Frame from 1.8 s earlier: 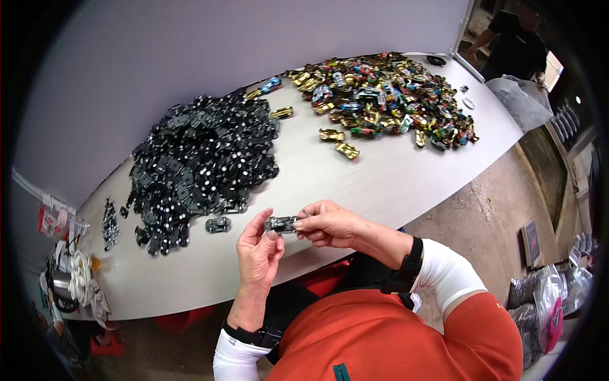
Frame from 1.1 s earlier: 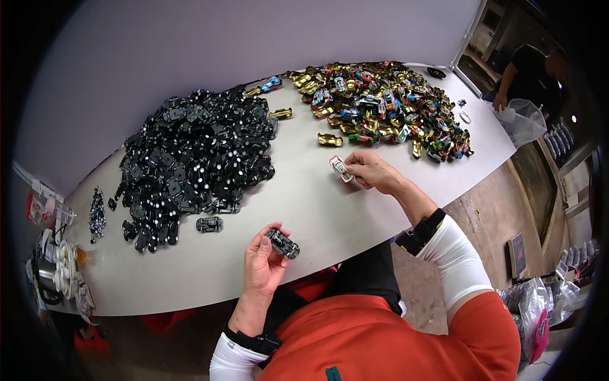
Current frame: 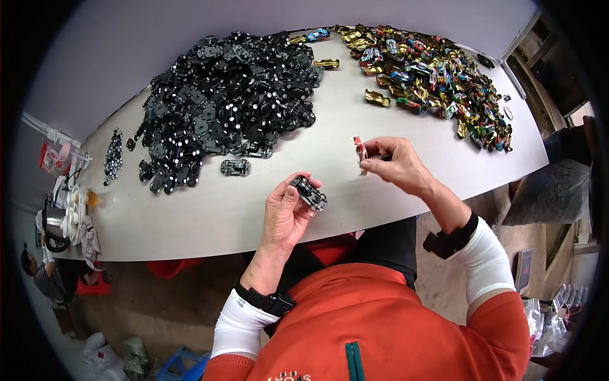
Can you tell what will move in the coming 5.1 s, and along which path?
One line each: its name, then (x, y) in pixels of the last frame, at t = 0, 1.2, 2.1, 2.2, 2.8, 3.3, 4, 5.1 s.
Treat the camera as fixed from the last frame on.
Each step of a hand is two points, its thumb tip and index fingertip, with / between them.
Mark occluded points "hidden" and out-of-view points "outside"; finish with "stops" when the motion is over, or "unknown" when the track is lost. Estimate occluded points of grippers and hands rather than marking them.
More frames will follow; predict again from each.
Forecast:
black toy car chassis: (309, 193) (309, 190) (314, 202) (313, 203) (315, 204) (308, 199) (312, 192) (303, 206)
red and white toy car shell: (361, 155) (320, 186) (318, 203) (318, 203) (314, 200) (321, 194) (327, 185) hidden
small black-handled screwdriver: (384, 156) (347, 195) (351, 199) (351, 200) (353, 203) (339, 209) hidden (337, 223)
left hand: (290, 186)/(306, 174) (307, 193)/(309, 174) (317, 206)/(317, 186) (317, 206)/(318, 187) (308, 199)/(305, 185) (299, 192)/(305, 189) (304, 188)/(304, 186) (303, 212)/(304, 192)
right hand: (362, 163)/(361, 155) (328, 203)/(330, 187) (327, 218)/(314, 184) (328, 219)/(313, 186) (336, 209)/(327, 182) (340, 203)/(329, 199) (339, 191)/(330, 190) (322, 206)/(313, 202)

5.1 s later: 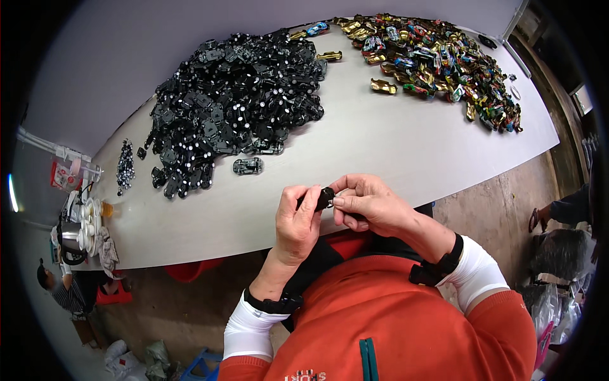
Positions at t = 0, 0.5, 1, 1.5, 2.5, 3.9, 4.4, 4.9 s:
black toy car chassis: (319, 199) (322, 201) (326, 203) (327, 202) (350, 253) hidden hidden hidden
black toy car chassis: (247, 167) (247, 167) (247, 167) (247, 167) (247, 167) (303, 179) (313, 211) (316, 205)
green and white toy car shell: (383, 87) (383, 87) (383, 87) (383, 87) (383, 87) (383, 87) (382, 91) (376, 113)
small black-handled screwdriver: (353, 214) (360, 210) hidden hidden (399, 177) hidden hidden hidden
left hand: (319, 205)/(319, 185) (320, 202)/(327, 193) (327, 205)/(331, 198) (327, 202)/(332, 198) (346, 245)/(350, 247) (301, 191)/(297, 178) (309, 210)/(318, 200) (316, 207)/(319, 190)
right hand: (337, 198)/(329, 195) (349, 198)/(338, 198) (344, 198)/(341, 200) (347, 196)/(344, 200) (395, 156)/(388, 154) (315, 176)/(309, 173) (382, 99)/(382, 88) (391, 116)/(392, 119)

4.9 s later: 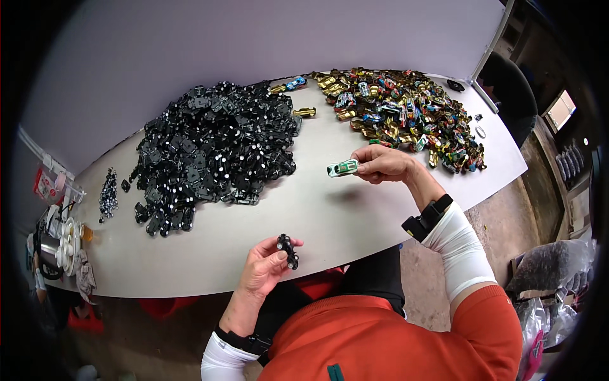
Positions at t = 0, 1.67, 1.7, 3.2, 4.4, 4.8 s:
black toy car chassis: (287, 251) (274, 231) (275, 232) (289, 241) (289, 246) (295, 248)
green and white toy car shell: (343, 169) (297, 226) (297, 226) (293, 239) (298, 237) (308, 240)
small black-handled screwdriver: hidden (322, 221) (321, 221) hidden (318, 247) (323, 241)
left hand: (288, 253)/(291, 238) (271, 238)/(271, 218) (272, 238)/(272, 218) (300, 250)/(295, 224) (286, 242)/(290, 239) (294, 246)/(296, 242)
right hand: (356, 171)/(358, 173) (302, 229)/(298, 210) (302, 229)/(298, 210) (306, 244)/(297, 236) (319, 245)/(308, 240) (315, 249)/(314, 249)

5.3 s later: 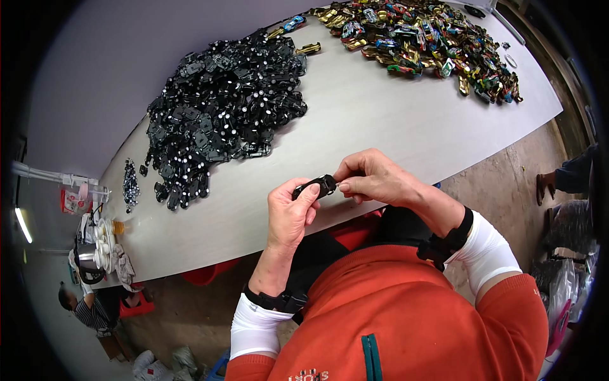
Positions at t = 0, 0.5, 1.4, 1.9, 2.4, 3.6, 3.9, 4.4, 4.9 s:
black toy car chassis: (315, 188) (302, 179) (321, 203) (326, 204) (337, 232) hidden hidden hidden hidden
black toy car chassis: hidden hidden hidden hidden hidden hidden (309, 153) (315, 152) (304, 172)
small black-handled screwdriver: (351, 177) (338, 184) hidden hidden hidden hidden hidden hidden hidden
left hand: (316, 185)/(318, 184) (300, 169)/(304, 168) (330, 207)/(335, 204) (333, 206)/(338, 206) (337, 219)/(342, 222) (259, 159)/(249, 146) (284, 162)/(281, 149) (300, 166)/(290, 149) (297, 175)/(296, 162)
right hand: (343, 186)/(338, 188) (330, 187)/(330, 192) (339, 197)/(338, 199) (341, 196)/(341, 199) (428, 120)/(427, 119) (373, 128)/(367, 114) (365, 131)/(357, 115) (326, 167)/(328, 148) (316, 181)/(312, 162)

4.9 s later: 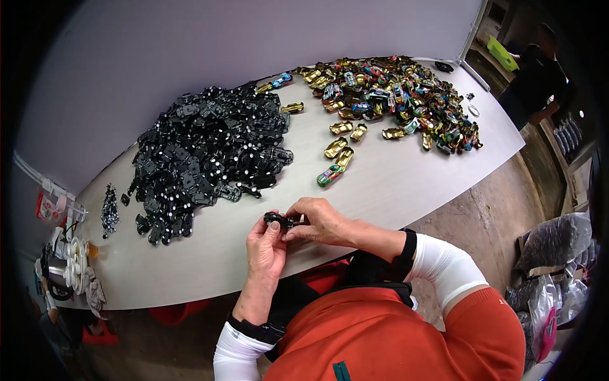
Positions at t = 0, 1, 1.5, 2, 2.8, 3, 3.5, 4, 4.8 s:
black toy car chassis: (283, 221) (275, 223) (281, 224) (284, 229) (290, 242) (287, 239) (284, 237) (291, 237) (288, 223)
green and red toy car shell: (330, 175) (298, 214) (294, 217) (286, 228) (289, 237) (278, 230) (293, 229) (301, 230) hidden
small black-handled screwdriver: hidden (322, 210) (319, 217) (316, 232) (314, 236) (314, 238) (313, 240) (314, 236) (315, 229)
left hand: (277, 223)/(276, 212) (271, 230)/(268, 208) (285, 233)/(276, 210) (293, 242)/(284, 217) (294, 240)/(291, 223) (281, 235)/(281, 225) (280, 232)/(284, 227) (295, 233)/(294, 228) (289, 216)/(289, 217)
right hand: (293, 229)/(290, 212) (301, 224)/(300, 210) (300, 230)/(301, 214) (302, 240)/(290, 221) (301, 241)/(311, 232) (303, 232)/(299, 230) (313, 240)/(303, 236) (312, 238)/(311, 238) (311, 234)/(309, 236)

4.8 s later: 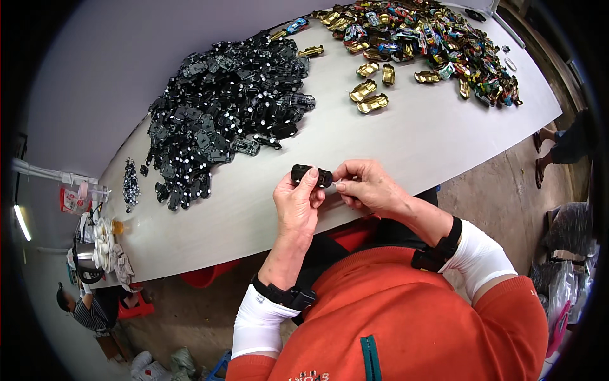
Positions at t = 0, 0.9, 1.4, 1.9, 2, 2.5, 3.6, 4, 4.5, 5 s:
black toy car chassis: (311, 176) (326, 198) (327, 196) (341, 242) hidden hidden hidden hidden hidden hidden
blue and red toy car shell: (372, 103) (372, 103) (372, 103) (372, 103) (372, 103) (368, 119) (375, 129) (374, 128) (341, 170) (334, 174)
small black-handled screwdriver: (341, 183) hidden hidden (408, 142) hidden hidden hidden hidden hidden (364, 179)
left hand: (312, 168)/(312, 170) (334, 201)/(339, 197) (335, 198)/(338, 198) (346, 224)/(350, 228) (351, 222)/(346, 221) (264, 163)/(265, 153) (314, 182)/(312, 165) (315, 188)/(316, 170) (308, 187)/(304, 163) (319, 189)/(310, 163)
right hand: (337, 188)/(335, 191) (342, 193)/(342, 194) (342, 190)/(342, 194) (398, 126)/(395, 125) (395, 121)/(392, 117) (381, 119)/(381, 118) (334, 179)/(334, 171) (382, 133)/(388, 115) (344, 180)/(345, 167) (342, 189)/(344, 169)

